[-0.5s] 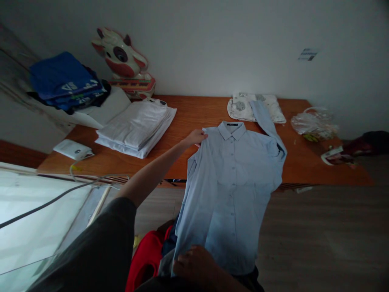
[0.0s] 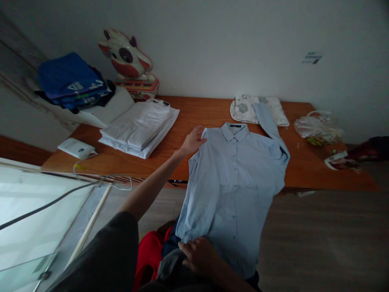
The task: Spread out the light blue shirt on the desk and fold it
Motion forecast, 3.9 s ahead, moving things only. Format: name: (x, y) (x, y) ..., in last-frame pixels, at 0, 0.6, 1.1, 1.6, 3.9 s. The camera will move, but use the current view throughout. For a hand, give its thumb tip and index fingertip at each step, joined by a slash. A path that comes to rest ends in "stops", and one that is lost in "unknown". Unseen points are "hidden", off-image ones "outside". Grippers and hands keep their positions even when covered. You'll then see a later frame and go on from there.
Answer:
left hand: (205, 139)/(203, 128) (195, 206)/(192, 198) (191, 214)/(188, 212) (188, 237)/(184, 236) (191, 267)/(198, 257)
right hand: (184, 266)/(181, 248) (202, 151)/(196, 146) (197, 145)/(199, 134) (198, 142)/(200, 131) (207, 134)/(200, 123)

